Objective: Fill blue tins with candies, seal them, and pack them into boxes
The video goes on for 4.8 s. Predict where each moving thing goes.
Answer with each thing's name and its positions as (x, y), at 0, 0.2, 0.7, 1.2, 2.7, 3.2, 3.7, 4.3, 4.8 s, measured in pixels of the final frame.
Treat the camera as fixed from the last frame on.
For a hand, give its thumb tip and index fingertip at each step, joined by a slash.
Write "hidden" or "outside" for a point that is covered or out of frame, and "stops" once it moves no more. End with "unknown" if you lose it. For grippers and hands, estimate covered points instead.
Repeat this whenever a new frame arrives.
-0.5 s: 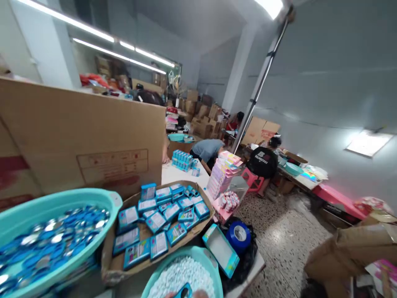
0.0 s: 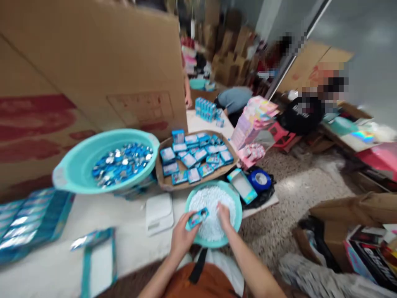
blue candy tin: (198, 218) (200, 227) (205, 225) (209, 222) (138, 255) (104, 284) (97, 285) outside outside
left hand: (198, 228)/(196, 219) (200, 231)/(199, 221) (207, 229)/(207, 217) (210, 225)/(210, 214) (140, 259)/(133, 253) (105, 289)/(96, 284) (97, 290)/(89, 284) outside/(80, 297) outside
right hand: (216, 202)/(213, 211) (220, 198)/(219, 203) (218, 198)/(215, 208) (223, 194)/(220, 206) (162, 256)/(165, 244) (157, 246)/(164, 231) (162, 239)/(167, 226) (163, 210)/(170, 202) (164, 203)/(166, 201)

